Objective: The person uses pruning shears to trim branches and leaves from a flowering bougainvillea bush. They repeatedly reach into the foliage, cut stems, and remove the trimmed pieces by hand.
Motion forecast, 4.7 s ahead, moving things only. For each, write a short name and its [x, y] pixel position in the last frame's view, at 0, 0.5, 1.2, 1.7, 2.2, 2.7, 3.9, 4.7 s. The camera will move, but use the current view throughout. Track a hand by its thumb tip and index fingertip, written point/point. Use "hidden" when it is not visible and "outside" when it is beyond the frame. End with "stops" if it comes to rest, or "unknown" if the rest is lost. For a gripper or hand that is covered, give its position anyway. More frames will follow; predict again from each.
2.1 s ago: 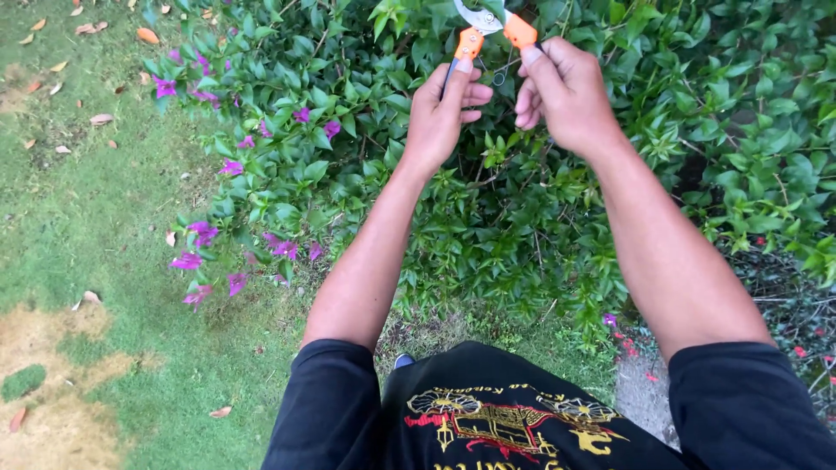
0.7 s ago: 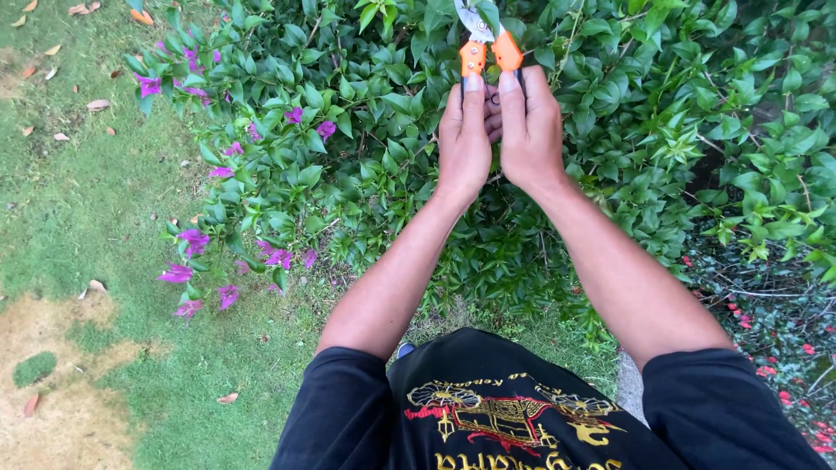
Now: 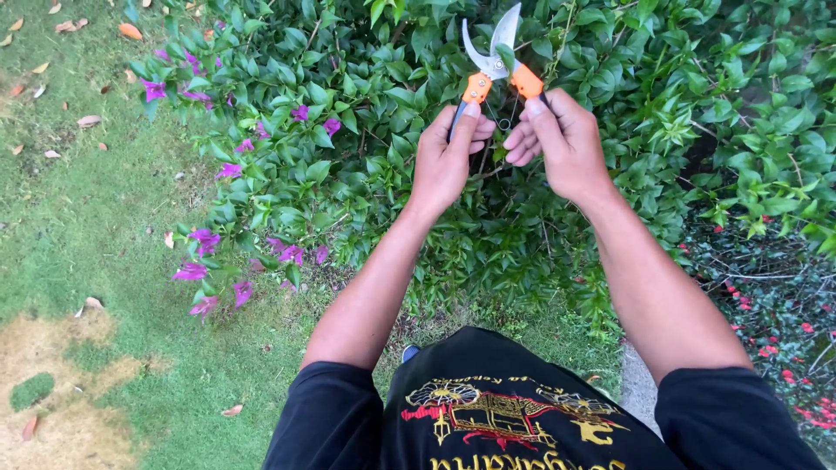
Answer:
orange and black pruning shears: [502, 84] [504, 38] [497, 33] [494, 22] [521, 31] [525, 35] [519, 75] [525, 66]
left hand: [474, 106]/[487, 122] [471, 72]/[492, 85] [468, 69]/[492, 83] [463, 61]/[496, 75] [499, 60]/[526, 77] [504, 64]/[536, 69] [496, 106]/[520, 104] [490, 98]/[499, 107]
right hand: [533, 104]/[520, 120] [537, 60]/[534, 80] [533, 44]/[538, 71] [522, 35]/[522, 58] [544, 46]/[541, 60] [544, 60]/[542, 68] [543, 100]/[536, 113] [560, 95]/[550, 112]

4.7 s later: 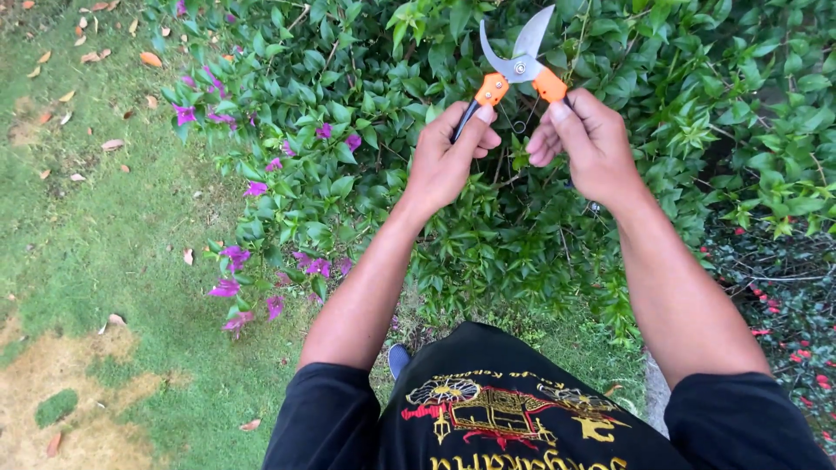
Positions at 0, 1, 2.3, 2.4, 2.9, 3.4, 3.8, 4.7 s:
orange and black pruning shears: [520, 85] [494, 38] [502, 72] [499, 71] [480, 26] outside [504, 5] [505, 27]
left hand: [488, 114]/[497, 123] [461, 67]/[478, 77] [473, 100]/[489, 109] [468, 99]/[486, 111] [450, 66]/[481, 78] [467, 35]/[498, 56] [482, 39]/[512, 53] [488, 54]/[518, 62]
right hand: [554, 111]/[545, 126] [525, 57]/[511, 81] [532, 95]/[514, 110] [534, 91]/[517, 107] [523, 36]/[510, 61] outside/[523, 31] [532, 23]/[522, 37] [521, 51]/[520, 60]

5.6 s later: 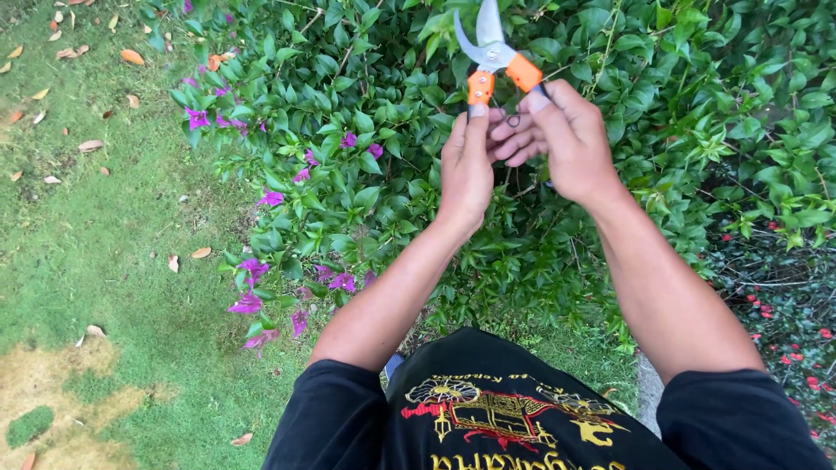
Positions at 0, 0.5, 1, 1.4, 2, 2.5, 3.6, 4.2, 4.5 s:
orange and black pruning shears: [502, 78] [528, 57] [535, 54] [522, 50] [513, 39] [513, 45] [506, 115] [489, 107] [475, 96]
left hand: [479, 110]/[502, 118] [498, 89]/[520, 100] [503, 80]/[520, 94] [491, 75]/[507, 89] [489, 64]/[505, 83] [498, 72]/[507, 79] [479, 144]/[491, 151] [460, 135]/[477, 145] [452, 128]/[474, 138]
right hand: [532, 101]/[519, 113] [563, 78]/[543, 97] [570, 81]/[544, 98] [557, 73]/[535, 91] [544, 60]/[521, 79] [536, 70]/[520, 86] [548, 133]/[526, 146] [536, 115]/[514, 132] [517, 108]/[501, 122]

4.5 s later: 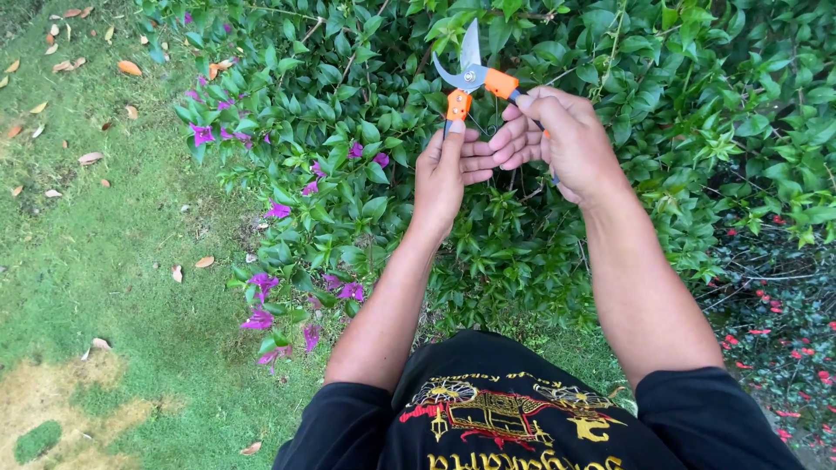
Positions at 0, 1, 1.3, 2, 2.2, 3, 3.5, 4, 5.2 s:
orange and black pruning shears: [479, 94] [481, 64] [480, 59] [480, 86] [480, 108] [521, 176] [441, 198] [383, 195] [393, 188]
left hand: [457, 126]/[479, 136] [461, 97]/[484, 105] [465, 89]/[488, 97] [471, 130]/[487, 138] [473, 139]/[492, 146] [493, 200]/[506, 210] [426, 225]/[447, 220] [381, 219]/[403, 210] [388, 210]/[418, 197]
right hand: [521, 106]/[506, 120] [518, 71]/[502, 90] [512, 73]/[498, 91] [498, 108]/[503, 129] [496, 132]/[501, 148] [566, 185]/[545, 198] [477, 204]/[464, 219] [400, 196]/[399, 211] [417, 193]/[405, 210]

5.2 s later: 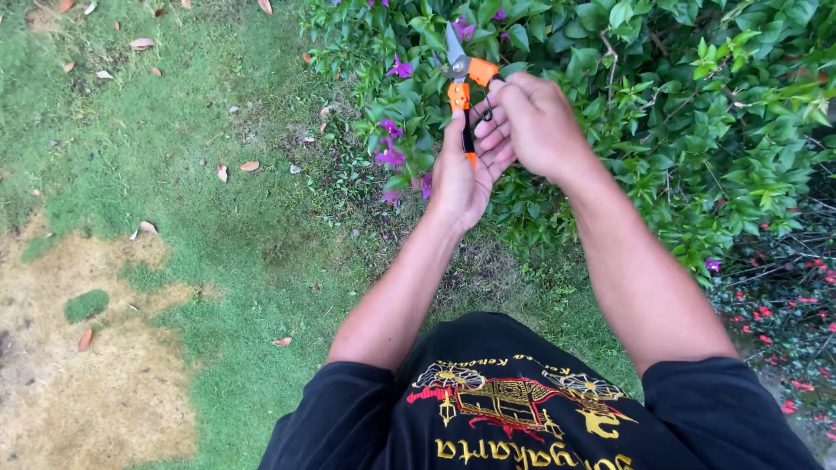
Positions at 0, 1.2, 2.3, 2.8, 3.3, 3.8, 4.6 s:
orange and black pruning shears: [470, 86] [463, 101] [482, 72] [479, 63] [476, 58] [473, 65] [500, 110]
left hand: [456, 113]/[490, 107] [456, 118]/[486, 119] [464, 102]/[488, 102] [467, 88]/[488, 94] [468, 81]/[485, 89] [468, 88]/[487, 92] [477, 134]/[498, 139]
right hand: [502, 93]/[482, 112] [484, 118]/[478, 128] [512, 70]/[500, 92] [502, 61]/[497, 91] [495, 58]/[492, 83] [491, 70]/[488, 93] [531, 129]/[516, 138]

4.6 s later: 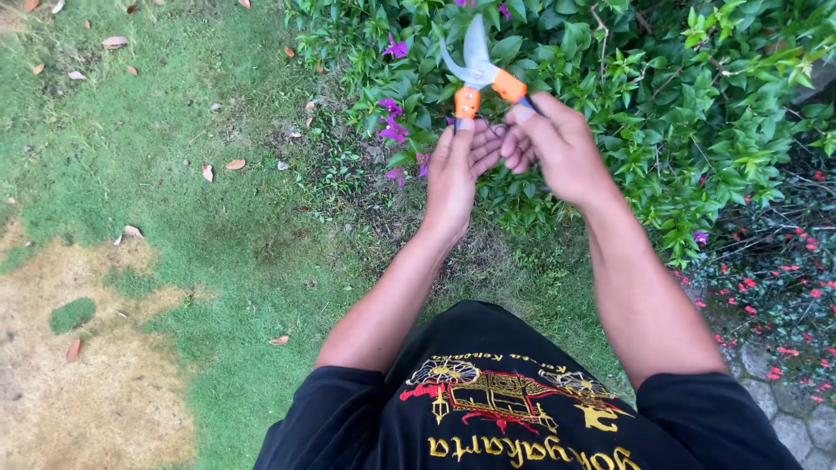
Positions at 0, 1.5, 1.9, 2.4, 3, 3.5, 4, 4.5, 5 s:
orange and black pruning shears: [487, 94] [678, 270] [687, 268] [640, 232] [661, 256] [625, 224] [606, 177] [602, 171] [599, 172]
left hand: [465, 120]/[487, 124] [628, 266]/[645, 245] [638, 271]/[645, 244] [549, 193]/[543, 182] [624, 189]/[611, 194] [575, 132]/[583, 143] [583, 95]/[587, 105] [593, 95]/[593, 108] [595, 95]/[594, 108]
right hand: [520, 112]/[506, 122] [736, 330]/[653, 272] [753, 344]/[652, 261] [624, 297]/[616, 231] [625, 293]/[659, 251] [585, 269]/[646, 217] [568, 227]/[640, 171] [572, 215]/[630, 168] [577, 214]/[621, 171]

